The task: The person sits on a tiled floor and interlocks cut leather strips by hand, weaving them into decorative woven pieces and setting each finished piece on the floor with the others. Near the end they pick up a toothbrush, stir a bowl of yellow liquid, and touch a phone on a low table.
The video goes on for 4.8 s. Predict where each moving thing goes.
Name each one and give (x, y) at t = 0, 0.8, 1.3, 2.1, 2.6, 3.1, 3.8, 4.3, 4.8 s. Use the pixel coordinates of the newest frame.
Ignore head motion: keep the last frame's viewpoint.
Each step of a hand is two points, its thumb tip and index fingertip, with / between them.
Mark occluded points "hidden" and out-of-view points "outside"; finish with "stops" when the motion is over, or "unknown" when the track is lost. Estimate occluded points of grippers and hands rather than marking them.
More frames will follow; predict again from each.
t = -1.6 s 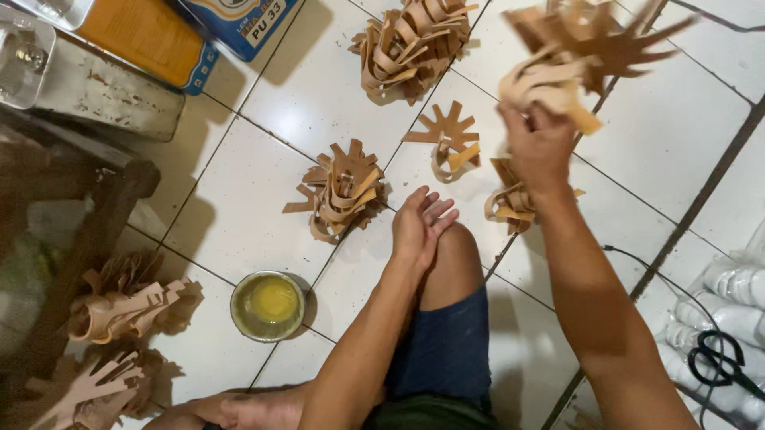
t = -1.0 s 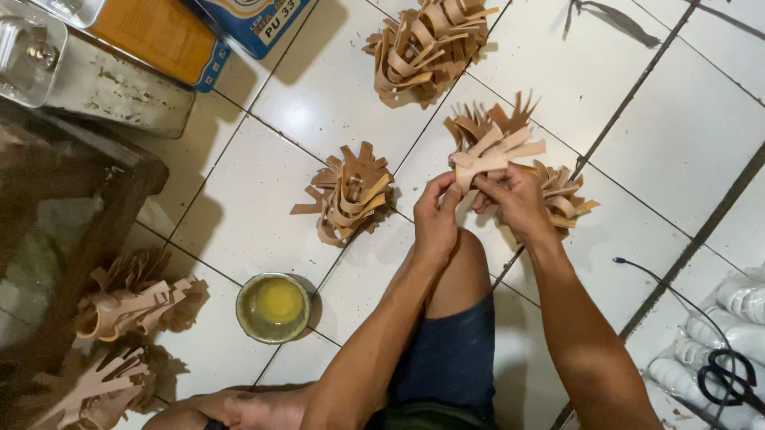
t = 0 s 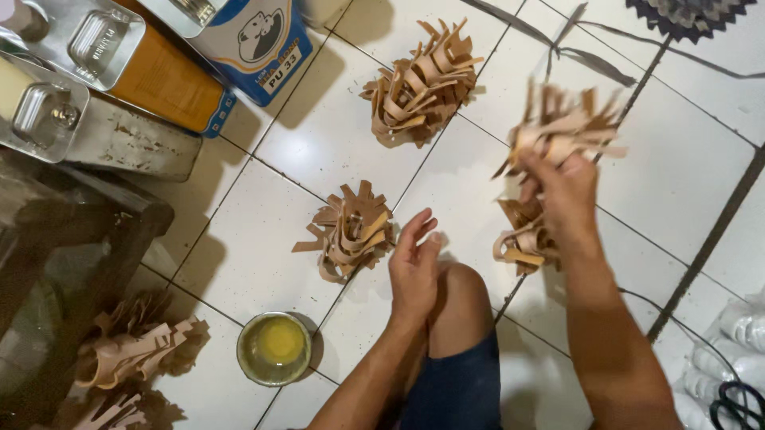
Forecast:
bunch of tan leather cutouts: (562, 129) (507, 55) (541, 52) (499, 43) hidden hidden hidden hidden hidden
bunch of tan leather cutouts: (524, 236) (524, 236) (524, 236) (524, 236) (524, 236) (542, 241) (541, 262) (476, 255) (519, 274)
left hand: (437, 237)/(428, 212) (441, 154)/(423, 121) (438, 116)/(445, 71) (408, 139)/(393, 111) (504, 276)/(487, 255) (521, 257)/(510, 249) (518, 302)/(520, 275) (469, 291)/(465, 260) (465, 299)/(490, 290)
right hand: (526, 156)/(524, 155) (483, 85)/(485, 87) (515, 78)/(516, 81) (481, 60)/(475, 66) (592, 190)/(593, 191) (543, 269)/(544, 263) (550, 300)/(550, 285) (590, 296)/(587, 290) (524, 313)/(514, 297)

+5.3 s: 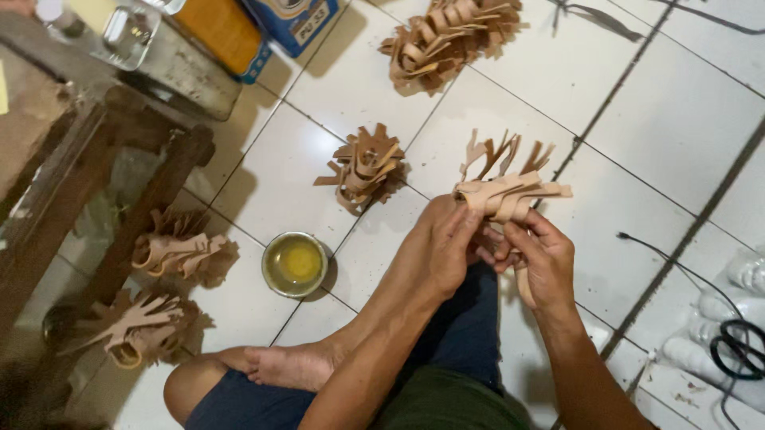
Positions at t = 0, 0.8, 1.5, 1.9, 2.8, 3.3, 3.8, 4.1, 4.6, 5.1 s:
bunch of tan leather cutouts: (508, 185) (478, 122) (394, 158) (400, 171) (417, 192) (421, 206) (425, 203) (443, 197) (457, 207) (486, 202)
left hand: (475, 215)/(492, 211) (381, 204)/(383, 196) (393, 195)/(396, 193) (394, 217)/(400, 215) (378, 238)/(379, 227) (396, 256)/(396, 236) (395, 240)/(404, 229) (384, 229)/(427, 226) (435, 250)/(448, 246) (484, 268)/(486, 241)
right hand: (511, 221)/(501, 209) (450, 162)/(457, 163) (407, 173)/(416, 181) (420, 201)/(425, 196) (425, 224)/(433, 216) (430, 238)/(432, 233) (432, 236)/(434, 227) (445, 239)/(443, 224) (441, 257)/(436, 248) (464, 252)/(463, 243)

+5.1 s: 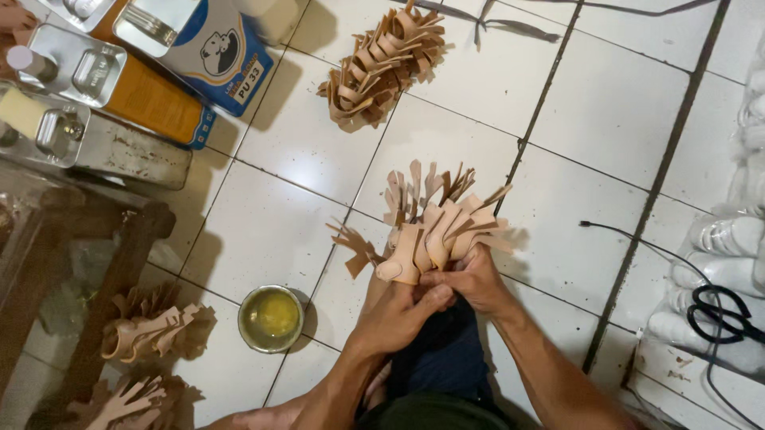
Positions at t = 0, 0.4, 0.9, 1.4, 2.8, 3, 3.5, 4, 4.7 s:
bunch of tan leather cutouts: (433, 227) (451, 216) (573, 106) (600, 74) (590, 58) (590, 58) (590, 58) hidden hidden
long stack of tan leather cutouts: (382, 67) (382, 67) (382, 67) (382, 67) (384, 72) (385, 51) (372, 29) stops
metal bowl of yellow liquid: (270, 318) (270, 318) (270, 318) (270, 318) (270, 318) (270, 318) (270, 318) (270, 318) (278, 294)
left hand: (447, 290)/(446, 260) (459, 280)/(441, 228) (453, 286)/(454, 264) (449, 291)/(451, 275) (351, 101)/(328, 107) (351, 59)/(330, 56) (354, 104)/(338, 103) (251, 340)/(252, 329) (267, 301)/(262, 295)
right hand: (428, 275)/(426, 267) (445, 265)/(441, 256) (567, 138)/(589, 116) (587, 90)/(589, 91) (411, 77)/(441, 36) (406, 57)/(443, 28) (410, 89)/(444, 67) (347, 224)/(350, 228) (318, 260)/(319, 257)

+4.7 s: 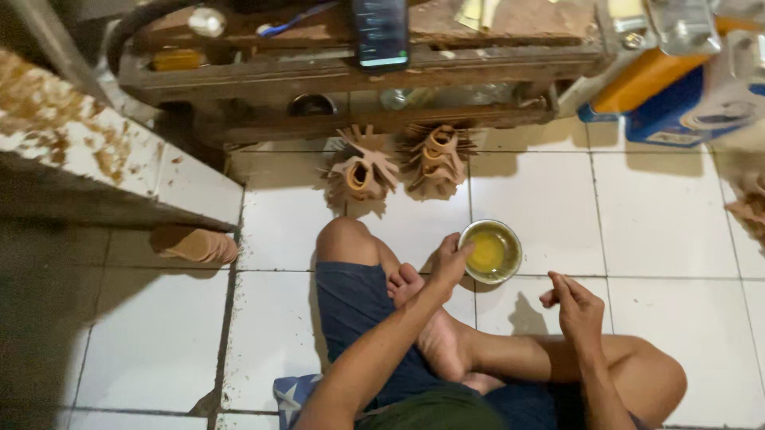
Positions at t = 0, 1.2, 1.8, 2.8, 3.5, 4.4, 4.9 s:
blue toothbrush: (296, 18) (274, 71) (467, 293) (643, 331) (516, 274) (563, 295) (550, 298)
left hand: (473, 241)/(465, 231) (256, 84)/(251, 72) (462, 279)/(463, 271) (451, 247)/(445, 240) (455, 251)/(456, 249) (453, 250)/(455, 248) (459, 249)/(461, 247)
right hand: (556, 279)/(550, 276) (540, 287)/(538, 287) (465, 299)/(462, 286) (631, 339)/(626, 336) (530, 291)/(527, 276) (578, 310)/(576, 291) (567, 302)/(552, 293)

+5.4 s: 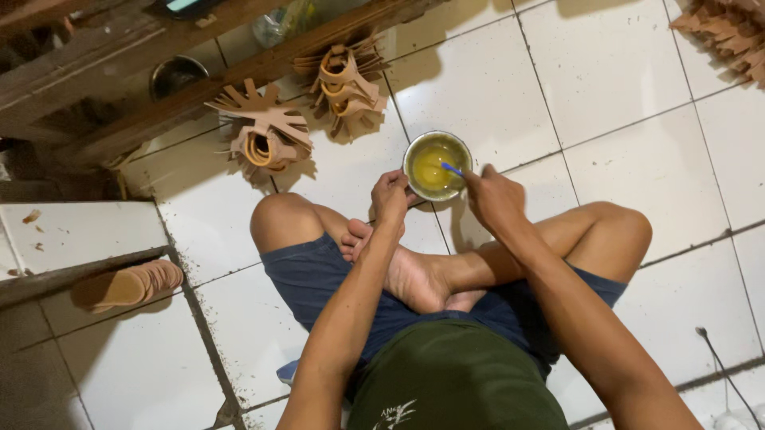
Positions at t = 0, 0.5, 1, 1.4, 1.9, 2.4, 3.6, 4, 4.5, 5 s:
metal bowl of yellow liquid: (436, 166) (436, 163) (434, 163) (434, 162) (469, 139) (477, 143) (477, 143) (477, 143) (504, 155) (605, 249)
blue toothbrush: (459, 172) (559, 164) (524, 182) (473, 186) (502, 182) (537, 157) (531, 144) (572, 137) outside outside
left hand: (405, 174)/(406, 171) (402, 170)/(403, 168) (401, 172)/(404, 168) (402, 173)/(403, 169) (453, 150)/(436, 137) (432, 220)/(428, 193) (338, 344)/(336, 355) (342, 242)/(332, 248) (505, 124)/(496, 129) (519, 134)/(530, 126)
right hand: (469, 187)/(462, 177) (574, 186)/(573, 171) (542, 190)/(518, 185) (491, 194)/(478, 191) (508, 182)/(494, 179) (543, 165)/(526, 162) (545, 136)/(519, 151) (591, 138)/(563, 152) outside/(689, 426) outside

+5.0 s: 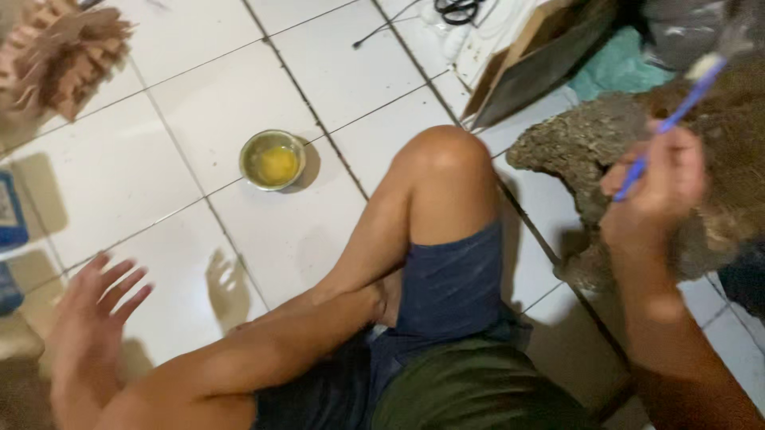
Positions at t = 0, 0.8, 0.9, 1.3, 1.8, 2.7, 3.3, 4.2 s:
blue toothbrush: (667, 125) (616, 191) (550, 208) (539, 186) (455, 153) (413, 183) (406, 149) (230, 234)
black charging cable: (394, 19) (394, 19) (394, 19) (394, 19) (394, 19) outside (493, 15) hidden
left hand: (162, 270)/(160, 253) (215, 255)/(209, 241) (213, 254)/(205, 239) (200, 266)/(196, 255) (268, 175)/(263, 168) outside (285, 209)/(291, 212) outside
right hand: (658, 144)/(650, 143) (568, 238)/(562, 238) (543, 222)/(537, 223) (536, 200)/(529, 199) (453, 167)/(444, 165) (405, 187)/(409, 193) (410, 154)/(400, 151) (94, 382)/(128, 383)

